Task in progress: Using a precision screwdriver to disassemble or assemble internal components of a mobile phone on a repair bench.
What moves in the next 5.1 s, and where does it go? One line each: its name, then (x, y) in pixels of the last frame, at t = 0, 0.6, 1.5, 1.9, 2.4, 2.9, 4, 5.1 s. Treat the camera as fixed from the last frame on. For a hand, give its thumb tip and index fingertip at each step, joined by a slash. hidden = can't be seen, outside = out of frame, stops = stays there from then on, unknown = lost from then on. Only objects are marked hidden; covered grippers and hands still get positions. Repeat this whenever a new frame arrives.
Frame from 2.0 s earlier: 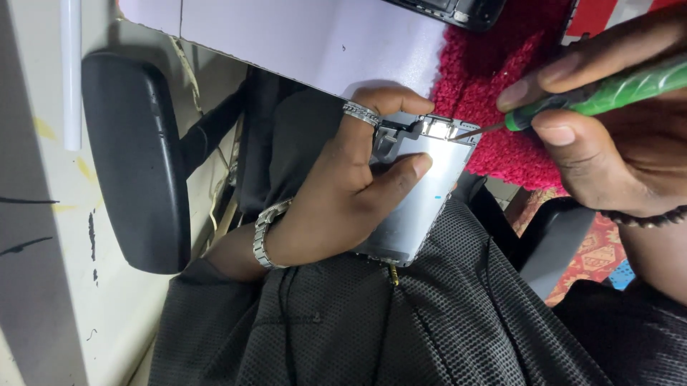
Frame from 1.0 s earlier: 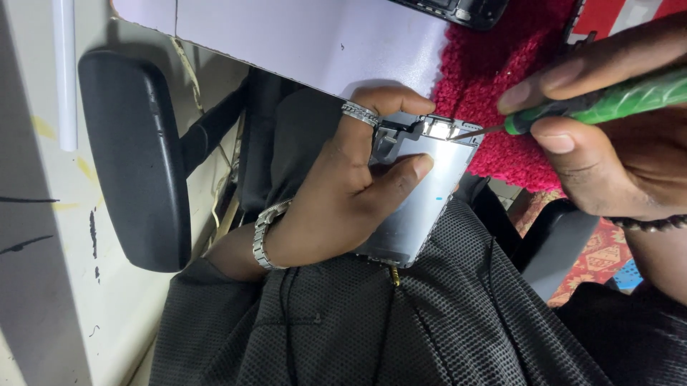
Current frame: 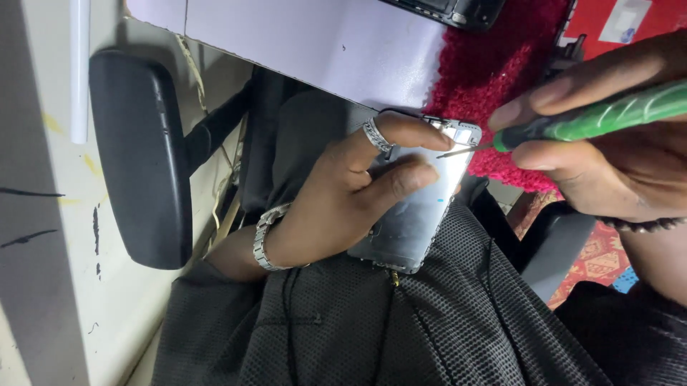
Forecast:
green-handled precision screwdriver: (574, 125) (594, 101) (594, 112) (589, 123) outside hidden hidden (682, 92)
phone display assembly with silver backplate: (414, 195) (417, 197) (416, 197) (418, 201) (419, 205) hidden (417, 194) (439, 178)
left hand: (426, 169)/(445, 147) (429, 166)/(431, 161) (433, 164)/(436, 162) (436, 168)/(442, 162) (436, 172)/(434, 170) (467, 128)/(486, 169) (469, 152)/(486, 134) (456, 154)/(467, 95)
right hand: (514, 148)/(552, 100) (554, 103)/(574, 73) (562, 125)/(574, 76) (542, 143)/(559, 95) outside/(662, 80) unknown

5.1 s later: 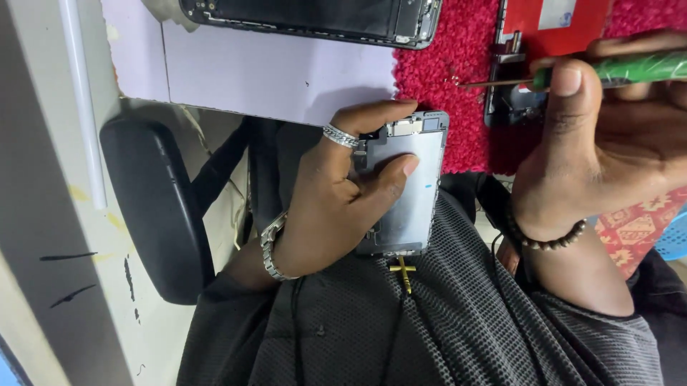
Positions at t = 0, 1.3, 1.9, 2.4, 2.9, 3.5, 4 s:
green-handled precision screwdriver: (596, 74) (572, 113) (570, 114) (574, 122) (573, 125) (576, 130) (562, 155)
phone display assembly with silver backplate: (400, 187) (403, 201) (406, 199) (408, 197) (410, 199) (408, 199) (409, 192)
left hand: (412, 163)/(409, 110) (422, 177)/(428, 160) (417, 173)/(427, 160) (419, 171)/(429, 159) (430, 179)/(431, 157) (433, 182)/(430, 158) (426, 173)/(413, 119)
right hand: (577, 57)/(604, 71) (558, 110)/(566, 100) (555, 116)/(557, 102) (554, 118)/(552, 112) (556, 131)/(554, 116) (562, 144)/(552, 136) (546, 156)/(565, 152)

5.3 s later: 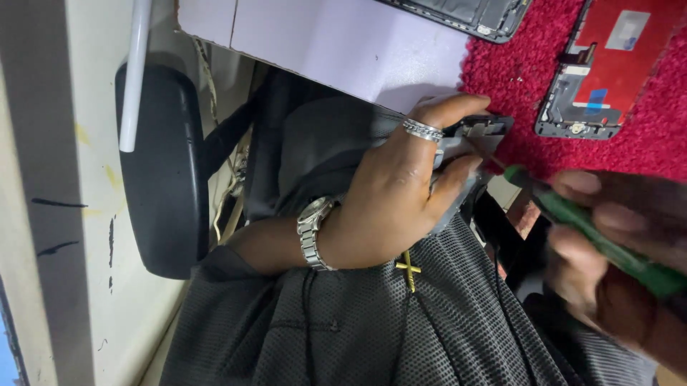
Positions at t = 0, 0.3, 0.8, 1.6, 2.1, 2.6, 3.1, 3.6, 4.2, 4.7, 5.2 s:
green-handled precision screwdriver: (580, 220) (575, 201) (563, 198) (685, 79) (671, 73) (630, 221) (577, 248) (574, 241) (578, 237) (597, 227) (622, 213)
phone display assembly with silver backplate: (456, 175) (456, 176) (456, 180) (457, 182) (459, 181) (458, 184) (454, 182) (455, 183) (456, 182) (458, 183) (454, 195)
left hand: (474, 160)/(481, 103) (476, 158)/(480, 105) (474, 155)/(475, 103) (477, 158)/(472, 103) (477, 158)/(472, 105) (477, 155)/(468, 113) (472, 154)/(465, 108) (473, 157)/(466, 111) (474, 159)/(467, 112) (475, 156)/(475, 119) (476, 167)/(477, 156)
right hand: (610, 225)/(569, 191) (560, 232)/(586, 169) (520, 219)/(517, 150) outside outside/(676, 54) (649, 188)/(579, 187) (564, 275)/(578, 202) (533, 263)/(574, 192) (535, 256)/(576, 185) (599, 193)/(553, 167) (623, 184)/(575, 166)

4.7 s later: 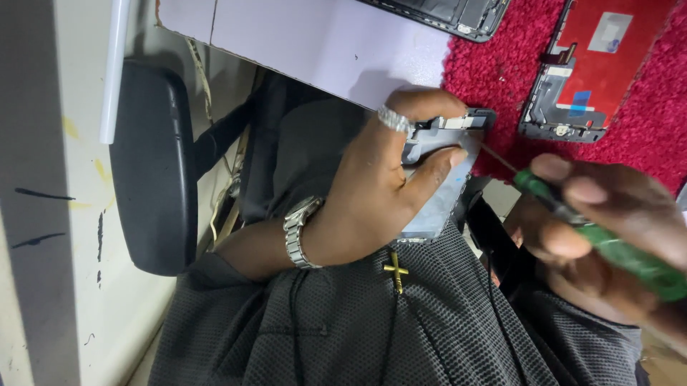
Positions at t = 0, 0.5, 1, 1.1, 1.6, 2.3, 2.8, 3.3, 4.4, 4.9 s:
green-handled precision screwdriver: (585, 227) (607, 211) (590, 209) (587, 207) (587, 209) (583, 208) (590, 205) (585, 206) (601, 201) (598, 202)
phone display assembly with silver backplate: (440, 177) (435, 189) (434, 197) stops
left hand: (458, 150)/(457, 112) (457, 160)/(460, 150) (455, 162)/(461, 156) (455, 162)/(462, 155) (451, 161)/(463, 156) (453, 159)/(462, 155) (461, 174)/(468, 153) (456, 164)/(468, 155) (470, 173)/(476, 152) (461, 169)/(466, 157)
right hand: (587, 192)/(543, 166) (608, 182)/(560, 163) (579, 225)/(584, 173) (568, 226)/(581, 172) (565, 224)/(585, 169) (574, 181)/(529, 162) (588, 205)/(556, 166) (579, 199)/(551, 162) (600, 208)/(556, 160) (599, 212)/(559, 167)

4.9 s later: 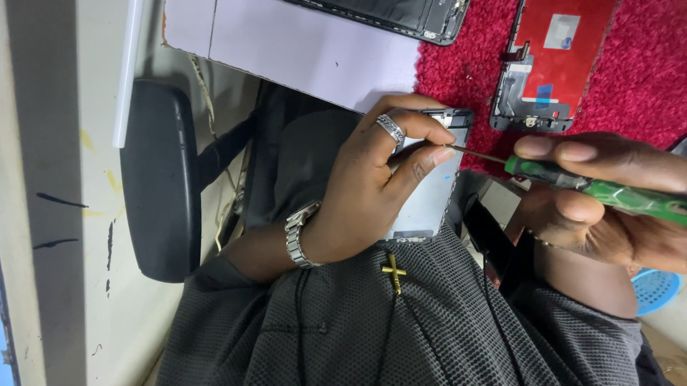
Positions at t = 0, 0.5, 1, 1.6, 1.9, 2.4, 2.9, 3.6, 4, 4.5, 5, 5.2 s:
green-handled precision screwdriver: (580, 183) (575, 184) (570, 182) (561, 179) (552, 176) (552, 155) (554, 156) outside (677, 87) stops
phone display assembly with silver backplate: (422, 177) (421, 177) (422, 176) (423, 171) (424, 169) (427, 166) (425, 169) (426, 201) (476, 227) (500, 214) (533, 222) (531, 226)
left hand: (442, 150)/(446, 139) (444, 153)/(448, 138) (440, 146)/(437, 95) (439, 144)/(433, 94) (440, 143)/(434, 90) (444, 138)/(440, 85) (445, 136)/(441, 86) (452, 172)/(440, 105) (494, 193)/(499, 125) (561, 223)/(567, 192) (592, 258)/(610, 222) (585, 260)/(603, 230)
right hand: (582, 193)/(540, 152) (557, 186)/(557, 154) (557, 153)/(520, 139) (577, 154)/(529, 131) (535, 213)/(583, 167) (518, 157)/(556, 105) (506, 172)/(514, 103) (672, 42)/outside (544, 215)/(554, 179) (490, 245)/(494, 241) (509, 231)/(490, 223) (508, 234)/(486, 228)

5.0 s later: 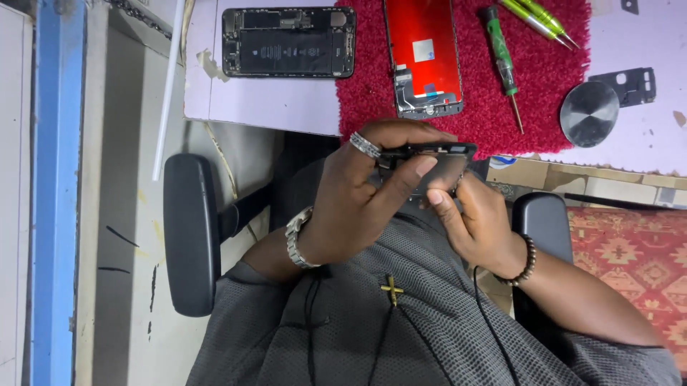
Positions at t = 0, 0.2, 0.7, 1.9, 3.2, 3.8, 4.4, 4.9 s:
green-handled precision screwdriver: (502, 59) (502, 59) (502, 59) (502, 59) (502, 59) (498, 39) (507, 116) (495, 141)
phone display assembly with silver backplate: (429, 172) (428, 174) (412, 176) (463, 206) (408, 181) (377, 153) (376, 151) (372, 150)
left hand: (427, 160)/(438, 137) (426, 164)/(432, 142) (416, 154)/(410, 108) (449, 222)/(452, 197) (422, 174)/(433, 145) (383, 136)/(387, 115) (382, 127)/(386, 110) (379, 129)/(381, 111)
right hand: (437, 196)/(432, 200) (435, 197)/(429, 204) (434, 211)/(434, 218) (443, 207)/(441, 178) (419, 206)/(420, 209) (497, 66)/(530, 27) (506, 123)/(505, 114) (492, 132)/(460, 126)

